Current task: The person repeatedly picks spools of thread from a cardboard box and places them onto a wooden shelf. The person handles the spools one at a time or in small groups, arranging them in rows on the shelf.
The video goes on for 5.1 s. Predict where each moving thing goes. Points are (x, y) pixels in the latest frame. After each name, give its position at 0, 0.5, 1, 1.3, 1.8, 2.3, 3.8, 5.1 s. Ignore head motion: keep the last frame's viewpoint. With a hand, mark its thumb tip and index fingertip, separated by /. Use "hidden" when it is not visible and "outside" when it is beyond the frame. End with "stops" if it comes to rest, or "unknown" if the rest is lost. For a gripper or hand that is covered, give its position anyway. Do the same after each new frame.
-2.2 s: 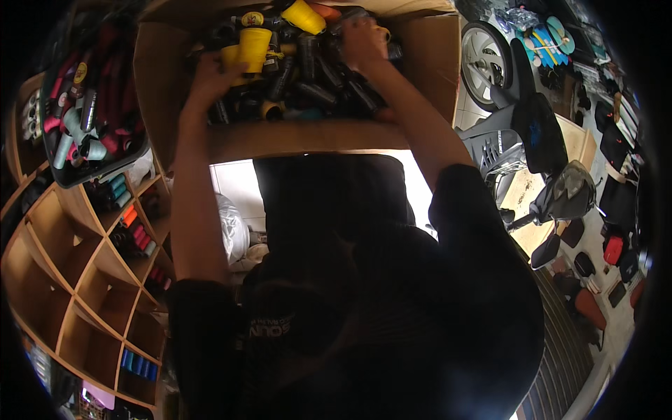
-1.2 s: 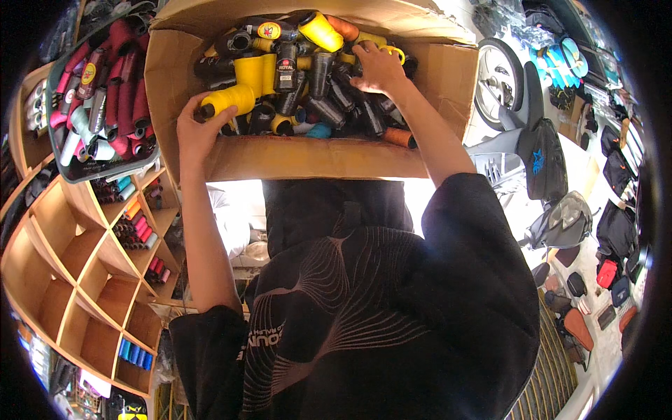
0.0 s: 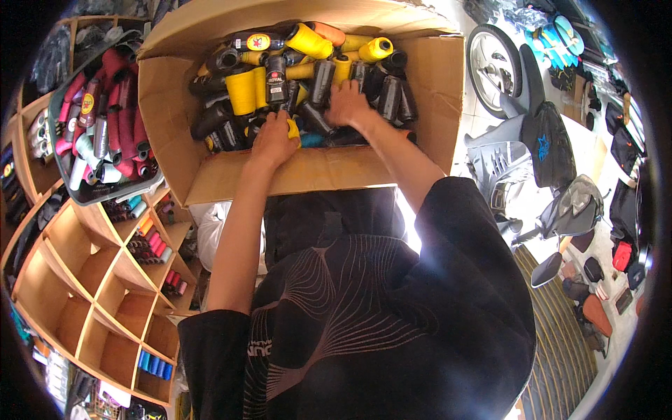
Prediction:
left hand: (296, 141)/(285, 118) (278, 139)/(263, 114) (221, 167)/(215, 169) (216, 157)/(215, 170) (221, 158)/(213, 161) (259, 152)/(241, 119) (284, 132)/(270, 125) (263, 151)/(244, 127)
right hand: (332, 105)/(340, 86) (344, 115)/(348, 101) (370, 93)/(405, 77) (373, 98)/(398, 87) (377, 100)/(397, 84) (242, 83)/(235, 71) (277, 115)/(259, 93) (354, 105)/(367, 77)

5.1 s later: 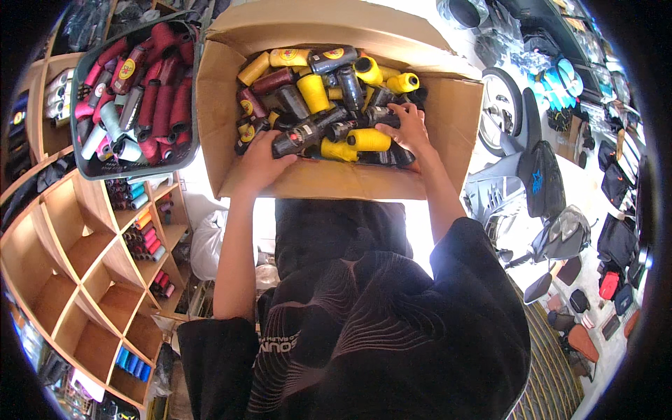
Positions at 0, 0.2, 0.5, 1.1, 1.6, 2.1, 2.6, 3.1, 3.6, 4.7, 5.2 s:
black thread spool: (295, 140) (287, 141) (288, 144) (305, 140) (298, 169) (225, 317) (180, 340) (124, 344) (98, 335) hidden (79, 313)
black thread spool: (384, 117) (384, 113) (388, 111) (402, 121) (402, 109) (251, 166) (162, 255) (114, 314) (89, 316) (71, 303) (67, 307)
left hand: (294, 158)/(278, 132) (290, 162)/(272, 137) (288, 162)/(272, 138) (300, 144)/(290, 118) (302, 144)/(297, 116) (210, 301)/(200, 282) (173, 333)/(168, 323) (123, 333)/(123, 331) (97, 322)/(98, 331) (86, 308)/(83, 309) (87, 306)/(80, 313)
right hand: (377, 130)/(390, 106) (380, 127)/(394, 106) (390, 131)/(402, 109) (395, 141)/(405, 120) (394, 123)/(411, 110) (245, 175)/(249, 139) (159, 261)/(156, 239) (119, 318)/(113, 307) (95, 320)/(83, 305) (78, 302)/(68, 295) (73, 305)/(65, 298)

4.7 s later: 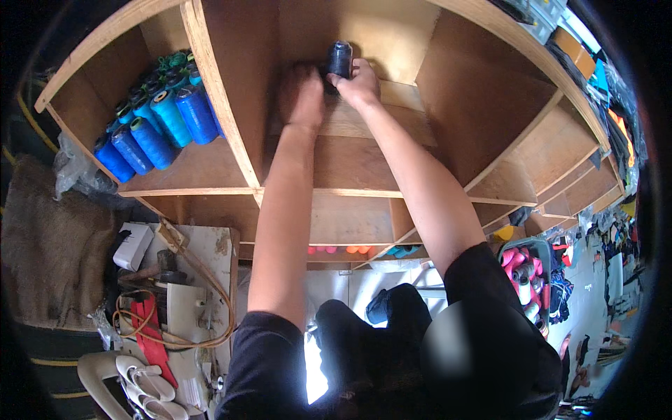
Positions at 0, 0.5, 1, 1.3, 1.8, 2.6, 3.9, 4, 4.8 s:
black thread spool: hidden (325, 70) (324, 67) (308, 47) (308, 55) (300, 51) (303, 58) (303, 58) hidden
black thread spool: (339, 63) (357, 57) (354, 58) (354, 56) (326, 60) (322, 59) (323, 57) (323, 57) hidden
left hand: (311, 87)/(310, 77) (311, 92)/(310, 66) (310, 59)/(306, 42) (298, 50)/(285, 37) (294, 65)/(284, 54) (310, 76)/(294, 67) (328, 85)/(321, 72) (322, 80)/(313, 67) outside
right hand: (328, 77)/(348, 64) (343, 69)/(366, 65) (368, 45)/(393, 52) (347, 53)/(361, 53) (324, 68)/(335, 62) (332, 70)/(337, 59) (327, 169)/(333, 149) (335, 217)/(339, 197) outside

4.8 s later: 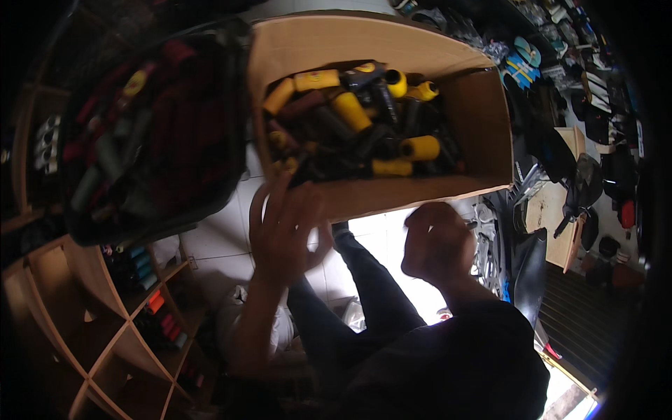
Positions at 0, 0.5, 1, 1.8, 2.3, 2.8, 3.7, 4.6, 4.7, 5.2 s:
black thread spool: (333, 123) (333, 123) (333, 123) (365, 101) (143, 331) outside hidden (82, 399) (78, 392) (77, 389)
black thread spool: (384, 103) (373, 101) (371, 103) (389, 93) (301, 234) (160, 355) (139, 348) (129, 382) stops
left hand: (312, 228)/(311, 210) (280, 220)/(269, 208) (321, 160)/(322, 141) (357, 127)/(357, 81) (148, 336)/(118, 306) (136, 419)/outside (82, 402)/(86, 414) (86, 385)/(91, 406) (86, 383)/(92, 405) (99, 415)/outside
right hand: (405, 216)/(409, 213) (369, 121)/(382, 104) (373, 122)/(377, 98) (402, 122)/(389, 95) (329, 261)/(282, 176) (175, 373)/(153, 344) (149, 361)/(138, 350) (86, 394)/(79, 389) (85, 391)/(76, 382) (80, 389)/(70, 380)

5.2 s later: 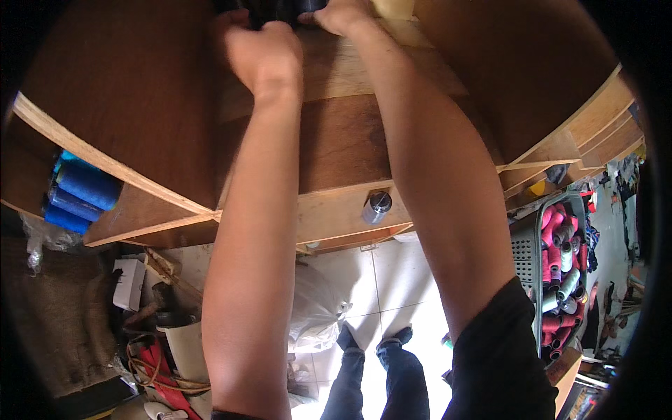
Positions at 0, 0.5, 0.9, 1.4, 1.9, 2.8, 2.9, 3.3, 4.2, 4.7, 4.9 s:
black thread spool: (308, 8) (298, 9) (302, 13) (269, 21) (288, 17) hidden hidden hidden (276, 20) (295, 14) (296, 14)
black thread spool: (377, 206) (377, 206) (377, 206) (377, 206) (377, 206) (377, 206) (377, 206) (376, 205) (338, 69) (313, 6) (313, 8)
left hand: (264, 25)/(238, 15) outside outside outside outside outside outside outside outside outside outside
right hand: (306, 17)/(326, 7) (318, 5)/outside (318, 14)/(328, 8) (304, 13)/(303, 10) (307, 9)/(307, 3) (426, 208)/(432, 198) (406, 237)/(420, 227) (368, 223)/(388, 207) (308, 6)/(327, 1) (316, 20)/(325, 8) (318, 18)/(328, 3)

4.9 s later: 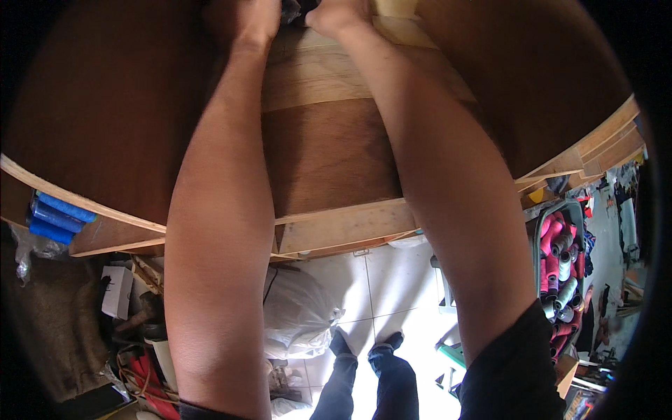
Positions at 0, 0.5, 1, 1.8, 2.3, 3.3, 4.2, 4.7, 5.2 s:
black thread spool: (290, 12) (294, 16) (294, 14) (307, 12) (309, 13) (299, 12) hidden hidden hidden
black thread spool: (309, 6) (309, 11) (321, 9) (338, 7) (335, 6) (326, 3) hidden hidden hidden
left hand: outside outside outside (306, 16)/(313, 8) (299, 21)/(298, 13) (293, 25)/(294, 17) (264, 73)/(252, 55) (554, 400)/(555, 400) (528, 386)/(530, 389)
right hand: (314, 17)/(325, 1) (323, 1)/outside outside (328, 14)/outside (333, 17)/(359, 0) outside (403, 416)/(402, 419) outside outside

